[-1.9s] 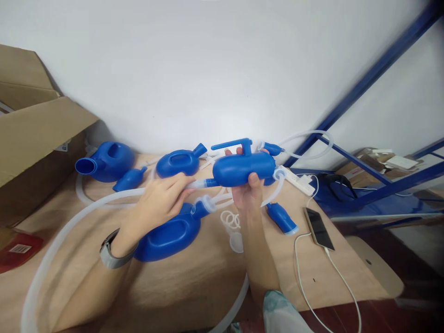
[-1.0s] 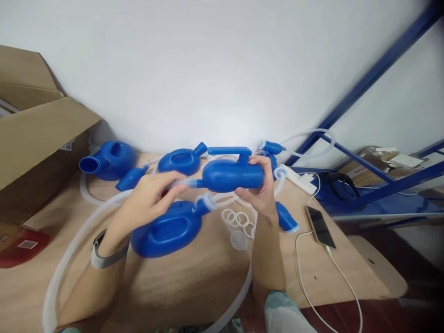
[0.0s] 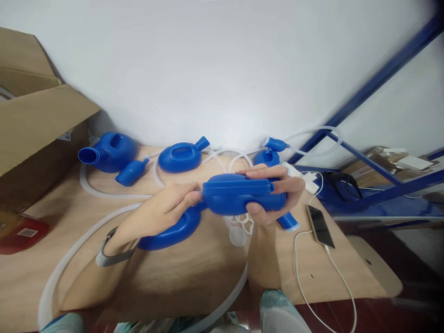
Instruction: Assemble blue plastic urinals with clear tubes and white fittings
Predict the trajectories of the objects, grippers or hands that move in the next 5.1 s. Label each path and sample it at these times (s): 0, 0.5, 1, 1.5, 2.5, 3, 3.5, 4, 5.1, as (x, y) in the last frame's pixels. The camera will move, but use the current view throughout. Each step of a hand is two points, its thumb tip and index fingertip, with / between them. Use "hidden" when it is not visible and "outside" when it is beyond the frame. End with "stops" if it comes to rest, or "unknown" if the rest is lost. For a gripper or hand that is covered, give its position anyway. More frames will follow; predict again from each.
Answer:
blue receiver cup with long handle: (241, 194) (236, 180) (242, 170) (247, 168) (241, 184) (244, 175) (240, 173) (212, 181) (218, 205)
clear corrugated tube: (54, 277) (63, 263) (63, 252) (59, 248) (49, 256) (38, 255) (35, 252) (55, 263) (60, 256)
white plastic ring: (248, 226) (248, 226) (248, 226) (248, 226) (248, 226) (248, 226) (248, 226) (250, 229) (259, 214)
left hand: (201, 192)/(196, 207) (211, 199)/(198, 201) (204, 189)/(203, 173) (200, 180)/(205, 187) (215, 184)/(198, 198) (212, 182)/(218, 197) (201, 188)/(196, 186) (196, 200)/(194, 164) (197, 218)/(207, 182)
right hand: (241, 195)/(259, 175) (245, 161)/(245, 166) (257, 156)/(257, 160) (268, 158)/(269, 158) (243, 189)/(257, 184) (260, 166)/(264, 167) (254, 162)/(256, 164) (248, 216)/(244, 212) (257, 220)/(246, 190)

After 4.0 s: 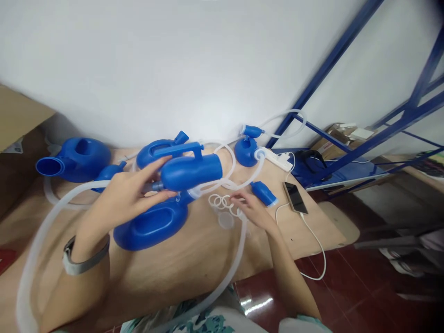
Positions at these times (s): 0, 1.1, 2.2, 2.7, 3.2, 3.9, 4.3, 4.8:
blue receiver cup with long handle: (191, 171) (198, 192) (203, 190) (197, 198) (209, 205) (190, 186) (184, 186) (186, 183)
clear corrugated tube: (27, 276) (32, 268) (39, 275) (18, 286) (34, 271) (17, 286) (3, 286) (9, 279)
white plastic ring: (234, 209) (233, 191) (233, 191) (229, 200) (224, 193) (218, 185) (212, 186) (214, 183)
translucent cap with tether: (225, 219) (225, 219) (225, 219) (225, 219) (225, 218) (224, 217) (227, 208) (219, 178)
left hand: (177, 191)/(171, 158) (180, 207)/(186, 173) (197, 205)/(194, 171) (188, 210)/(197, 179) (205, 223)/(202, 185) (188, 201)/(187, 168) (182, 201)/(182, 166) (183, 201)/(183, 165)
right hand: (232, 198)/(228, 197) (233, 197)/(222, 174) (203, 200)/(216, 169) (217, 214)/(208, 176) unknown

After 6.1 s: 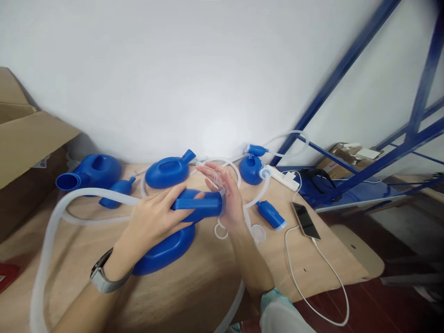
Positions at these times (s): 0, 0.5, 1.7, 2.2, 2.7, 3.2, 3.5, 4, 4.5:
blue receiver cup with long handle: (198, 204) (191, 201) (186, 195) (186, 195) (188, 195) (189, 197) (192, 201) (192, 201) (141, 179)
clear corrugated tube: (40, 282) (34, 284) (28, 280) (33, 281) (33, 280) (28, 292) (36, 288) (32, 292) (244, 327)
translucent cap with tether: (223, 203) (215, 198) (212, 197) (211, 197) (212, 198) (213, 199) (216, 204) (215, 206) (159, 154)
left hand: (191, 212)/(195, 200) (197, 211)/(192, 183) (190, 203)/(186, 180) (189, 204)/(186, 180) (190, 204)/(187, 180) (192, 206)/(188, 184) (195, 210)/(193, 186) (196, 212)/(193, 184) (137, 182)/(140, 196)
right hand: (224, 167)/(203, 165) (204, 184)/(197, 175) (202, 183)/(201, 177) (211, 187)/(196, 178) (205, 185)/(200, 189) (205, 187)/(204, 186) (204, 188)/(205, 187) (207, 188)/(204, 187) (201, 223)/(199, 200)

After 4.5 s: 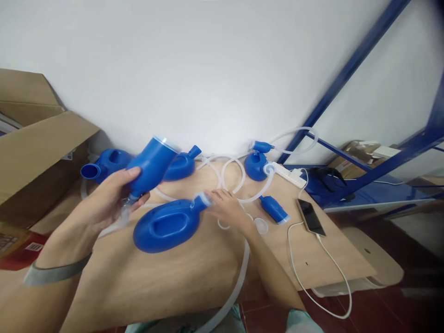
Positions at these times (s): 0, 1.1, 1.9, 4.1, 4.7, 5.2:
blue receiver cup with long handle: (151, 166) (173, 193) (163, 182) (290, 158) stops
clear corrugated tube: (236, 294) (41, 281) outside (294, 304) outside (286, 283)
blue urinal jug: (166, 227) (174, 234) (174, 215) (282, 177) stops
translucent cap with tether: (166, 143) (182, 175) (169, 165) hidden hidden hidden
left hand: (148, 168)/(150, 181) (162, 190)/(169, 213) (152, 182)/(163, 200) outside outside (224, 228)/(231, 218)
right hand: (204, 212)/(203, 191) (190, 237)/(197, 214) (198, 227)/(199, 211) (344, 267)/(301, 238) (308, 277)/(335, 290) (297, 229)/(296, 227)

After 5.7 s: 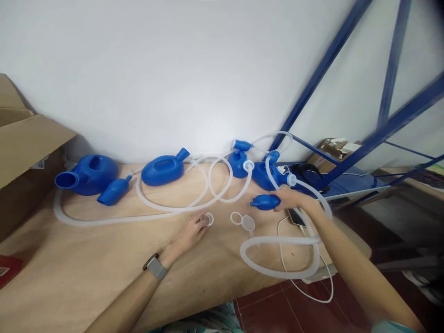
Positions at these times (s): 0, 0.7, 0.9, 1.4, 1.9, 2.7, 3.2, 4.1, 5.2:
blue receiver cup with white rim: (245, 202) (192, 192) (188, 189) (183, 207) (261, 206) stops
white plastic ring: (205, 220) (169, 188) (169, 184) hidden hidden hidden (174, 266) (159, 218) (161, 226)
blue urinal jug: (163, 170) (163, 170) (163, 170) (163, 170) (163, 170) (176, 186) (184, 259) (195, 231) (195, 232)
left hand: (206, 226)/(209, 226) (185, 197)/(184, 173) (180, 189)/(184, 172) (183, 194)/(180, 185) (168, 190)/(172, 183) (176, 182)/(170, 172) (187, 252)/(193, 241) (171, 221)/(173, 206) (175, 204)/(185, 208)

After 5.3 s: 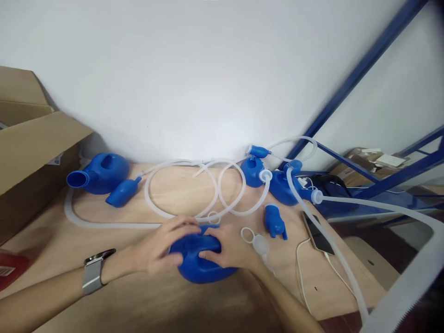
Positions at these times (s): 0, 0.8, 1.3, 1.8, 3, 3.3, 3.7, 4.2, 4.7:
clear corrugated tube with white fitting: (150, 201) (150, 201) (150, 201) (150, 201) (135, 217) (127, 232) (110, 281) (62, 331) (67, 326)
left hand: (185, 253)/(202, 235) (191, 237)/(199, 231) (181, 207)/(182, 211) (148, 228)/(151, 222) (122, 215)/(126, 209) (143, 175)/(146, 174) (211, 198)/(200, 194) (202, 172)/(198, 174) (153, 181)/(174, 154)
right hand: (199, 254)/(202, 243) (197, 260)/(200, 241) (195, 248)/(199, 229) (236, 225)/(234, 216) (194, 222)/(185, 206) (172, 235)/(164, 217) (131, 273)/(133, 274) (119, 318)/(115, 314) (201, 211)/(207, 189)

